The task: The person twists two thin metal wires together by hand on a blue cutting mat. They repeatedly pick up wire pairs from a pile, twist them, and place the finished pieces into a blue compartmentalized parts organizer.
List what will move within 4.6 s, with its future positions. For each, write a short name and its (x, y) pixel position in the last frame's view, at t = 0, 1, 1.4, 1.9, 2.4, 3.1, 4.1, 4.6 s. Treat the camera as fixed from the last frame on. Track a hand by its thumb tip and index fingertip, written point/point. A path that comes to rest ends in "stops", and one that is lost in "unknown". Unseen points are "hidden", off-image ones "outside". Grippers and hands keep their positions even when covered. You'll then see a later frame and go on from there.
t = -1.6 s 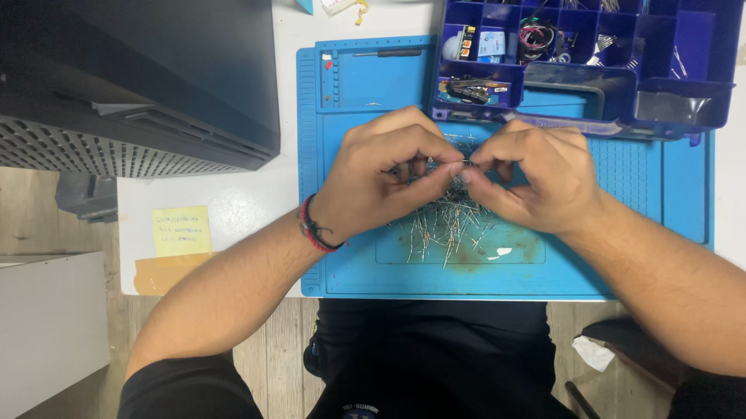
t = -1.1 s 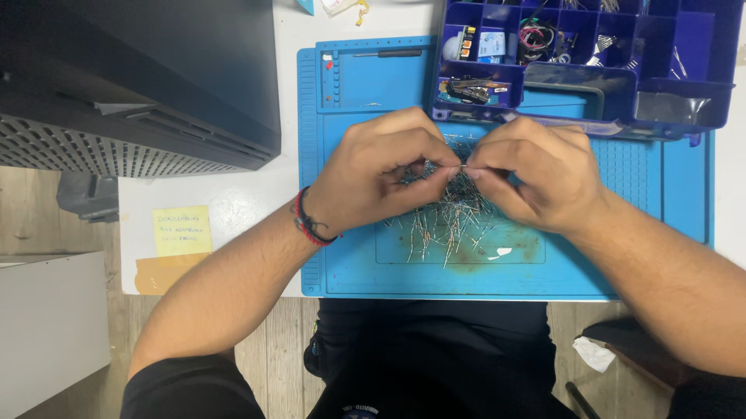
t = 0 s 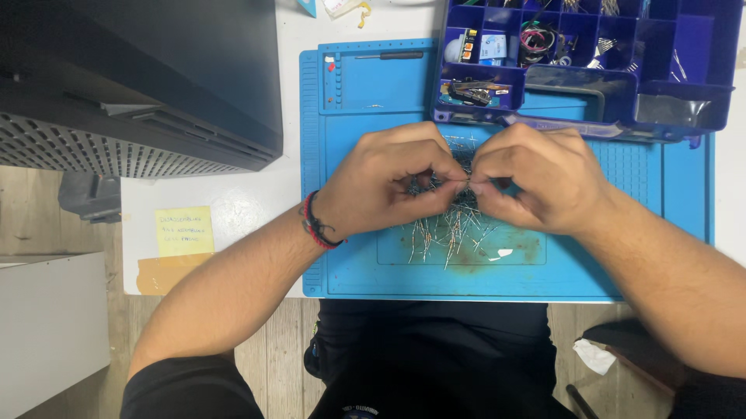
thin metal wire piece: (469, 180) (471, 173) (472, 174) (472, 171) (470, 167) (471, 164) stops
left hand: (462, 187)/(460, 187) (459, 177)/(456, 176) (459, 175)/(464, 174) (462, 173)/(464, 172) (463, 171)/(471, 164) (461, 169)/(469, 161) (460, 162)/(464, 165) (458, 161)/(466, 157)
right hand: (473, 176)/(478, 176) (478, 168)/(492, 167) (482, 169)/(489, 174) (472, 165)/(483, 166) (467, 176)/(482, 159) (476, 164)/(483, 159) (479, 156)/(478, 158) (477, 157)/(482, 155)

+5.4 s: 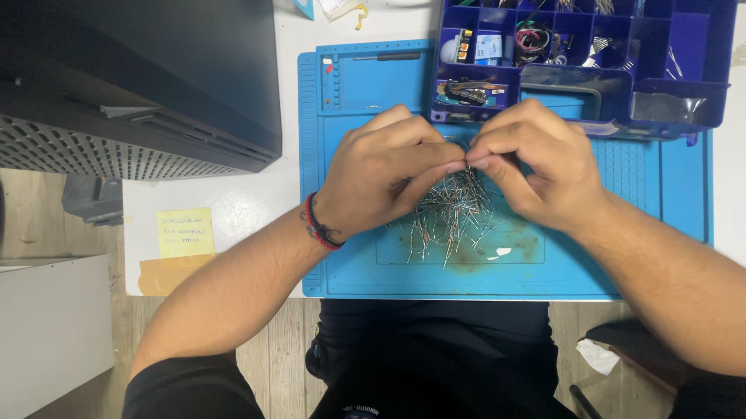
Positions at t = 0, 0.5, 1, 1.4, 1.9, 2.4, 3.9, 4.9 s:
left hand: (457, 164)/(462, 163) (457, 160)/(459, 162) (461, 166)/(463, 158) (457, 162)/(461, 141) (455, 161)/(458, 152) (458, 166)/(464, 139) (399, 157)/(395, 155) (420, 165)/(416, 168)
right hand: (475, 152)/(471, 155) (478, 149)/(473, 152) (501, 139)/(502, 123) (447, 179)/(473, 115) (441, 178)/(463, 120) (447, 170)/(469, 112) (483, 184)/(546, 180) (457, 202)/(503, 185)

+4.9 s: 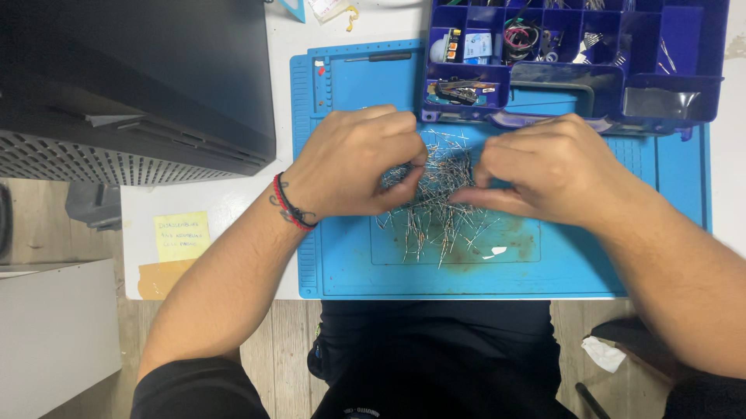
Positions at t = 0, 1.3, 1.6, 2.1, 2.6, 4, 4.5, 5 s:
left hand: (412, 166)/(409, 170) (445, 179)/(444, 177) (447, 176)/(446, 169) (443, 173)/(450, 169) (443, 167)/(442, 168) (448, 173)/(439, 175) (445, 170)/(443, 171) (451, 168)/(449, 163)
right hand: (450, 203)/(496, 185) (461, 164)/(463, 166) (457, 172)/(465, 167) (461, 170)/(464, 171) (460, 165)/(465, 164) (453, 171)/(466, 168) (453, 172)/(471, 171) (456, 179)/(473, 156)

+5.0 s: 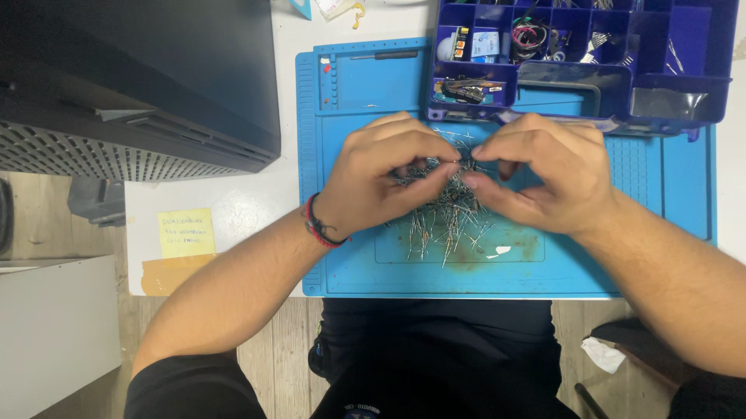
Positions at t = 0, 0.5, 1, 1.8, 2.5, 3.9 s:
left hand: (457, 167)/(455, 162) (455, 163)/(459, 157) (447, 154)/(455, 159) (456, 160)/(451, 159) (451, 151)/(450, 150) (466, 180)/(464, 175)
right hand: (461, 179)/(479, 155) (455, 179)/(473, 168) (462, 171)/(472, 163) (472, 153)/(474, 152) (466, 155)/(473, 149) (471, 159)/(472, 157)

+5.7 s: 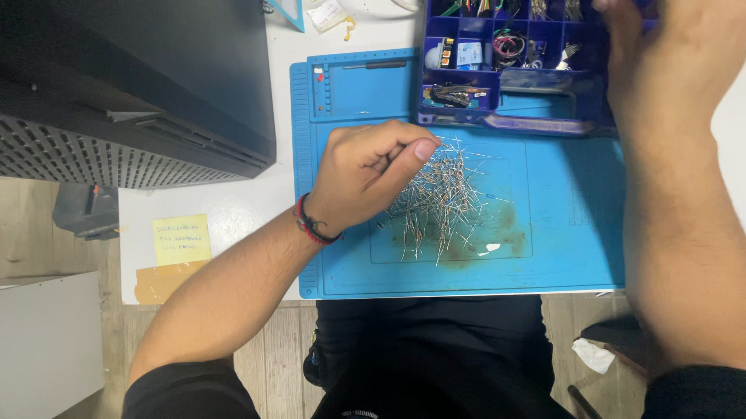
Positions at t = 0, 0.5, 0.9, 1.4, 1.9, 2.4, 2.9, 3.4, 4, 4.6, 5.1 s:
left hand: (427, 146)/(435, 149) (416, 152)/(420, 154) (447, 207)/(439, 197) (433, 199)/(418, 205) (439, 211)/(434, 199) (441, 210)/(422, 206) (449, 203)/(422, 194) (452, 172)/(442, 172) (453, 188)/(447, 174) (430, 181)/(448, 166) (432, 184)/(420, 179)
right hand: outside (501, 139)/(549, 111) (489, 153)/(543, 156) (489, 217)/(511, 209) (494, 207)/(500, 203) (469, 208)/(467, 184) (467, 171)/(469, 166) (459, 168)/(462, 160) (705, 26)/(691, 25) (713, 21)/(703, 47) (526, 124)/(520, 115)

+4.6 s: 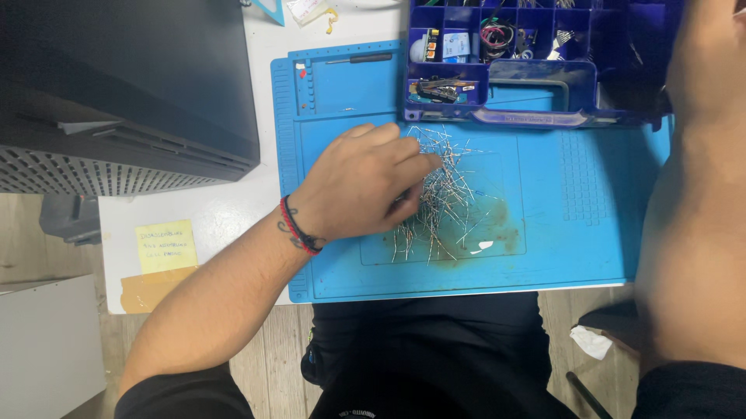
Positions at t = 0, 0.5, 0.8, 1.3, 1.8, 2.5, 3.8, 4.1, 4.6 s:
left hand: (417, 180)/(435, 165) (420, 183)/(407, 178) (407, 174)/(402, 173) (415, 166)/(403, 172) (431, 163)/(434, 164) (432, 164)/(430, 163) (436, 169)/(438, 160) (435, 173)/(440, 164) (439, 174)/(443, 165)
right hand: (708, 4)/(698, 32) (514, 119)/(508, 111) (449, 180)/(439, 160) (440, 189)/(435, 160) (440, 171)/(450, 165) (443, 163)/(449, 164) (451, 153)/(454, 151) (452, 158)/(457, 154) (452, 162)/(455, 156)

